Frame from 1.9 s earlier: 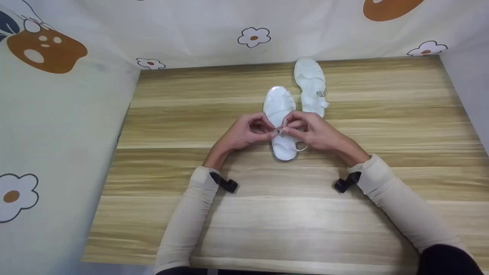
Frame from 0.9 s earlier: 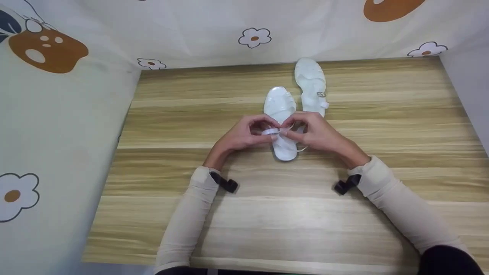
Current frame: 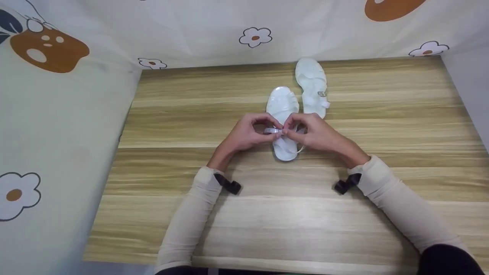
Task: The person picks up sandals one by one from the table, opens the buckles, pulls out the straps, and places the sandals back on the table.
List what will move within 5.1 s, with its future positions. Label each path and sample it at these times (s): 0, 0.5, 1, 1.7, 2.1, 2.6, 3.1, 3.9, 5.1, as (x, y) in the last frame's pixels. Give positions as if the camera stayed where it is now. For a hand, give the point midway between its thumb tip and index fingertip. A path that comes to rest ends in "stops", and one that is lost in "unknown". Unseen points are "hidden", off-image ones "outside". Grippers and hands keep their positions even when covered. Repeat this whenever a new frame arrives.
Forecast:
white sandal: (283, 122) (285, 123) (284, 123) (285, 123) (285, 123) (285, 123) (285, 124) (285, 124) (278, 110)
left hand: (277, 134) (278, 136) (276, 135) (277, 136) (275, 132) (275, 131) (272, 126) (266, 117) (263, 109)
right hand: (282, 135) (285, 138) (286, 138) (283, 138) (285, 138) (285, 136) (287, 127) (297, 123) (285, 113)

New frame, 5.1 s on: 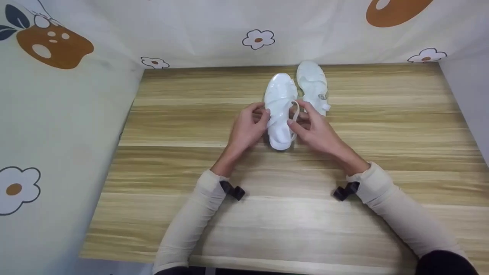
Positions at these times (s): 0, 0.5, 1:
white sandal: (280, 112) (273, 101) (269, 92)
left hand: (265, 110) (259, 99) (253, 90)
right hand: (286, 114) (277, 105) (272, 95)

